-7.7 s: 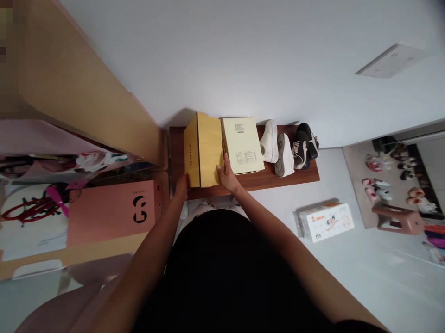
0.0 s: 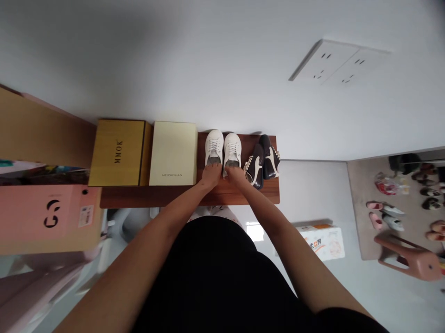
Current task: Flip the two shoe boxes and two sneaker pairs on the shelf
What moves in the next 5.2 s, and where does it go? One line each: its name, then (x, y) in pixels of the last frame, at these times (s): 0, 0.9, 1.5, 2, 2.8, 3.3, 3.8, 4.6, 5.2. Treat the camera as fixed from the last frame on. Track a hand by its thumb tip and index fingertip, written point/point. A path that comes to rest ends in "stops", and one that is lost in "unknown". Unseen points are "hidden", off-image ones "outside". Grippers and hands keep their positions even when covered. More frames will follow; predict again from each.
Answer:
yellow MMOK shoe box: (120, 153) (120, 153) (120, 153) (120, 153) (120, 153) (113, 157) (101, 166) (130, 159) (125, 156)
cream shoe box: (173, 154) (173, 154) (173, 154) (173, 154) (173, 154) (175, 158) (178, 170) (185, 158) (178, 158)
black sneaker with cream laces: (254, 166) (254, 167) (253, 154) (253, 152) (254, 156) stops
left hand: (219, 171)/(219, 170) (252, 191)/(249, 185) (259, 177)/(258, 175) (260, 174)/(258, 171) (167, 206)/(165, 209) (105, 180)/(105, 181) (120, 200)/(126, 198) (136, 197)/(148, 192) (134, 196)/(146, 191)
right hand: (226, 178)/(227, 174) (266, 177)/(271, 173) (268, 174)/(269, 173) (264, 173)/(265, 171) (207, 209)/(207, 204) (180, 177)/(185, 180) (158, 202)/(157, 199) (174, 198)/(170, 192) (199, 201)/(194, 197)

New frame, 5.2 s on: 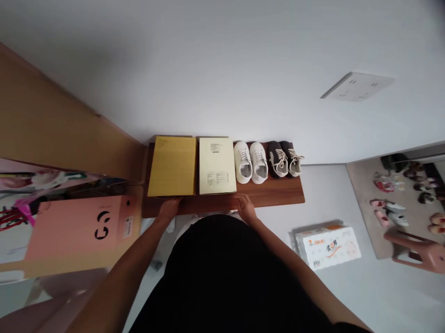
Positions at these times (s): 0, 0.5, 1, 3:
white sneaker: (259, 162) (259, 162) (263, 160) (260, 173)
left hand: (175, 203)/(183, 198) (206, 194)/(206, 192) (248, 171)/(246, 168) unknown
right hand: (239, 202)/(233, 199) (260, 186)/(258, 179) (264, 176)/(261, 177) (294, 191)/(295, 191)

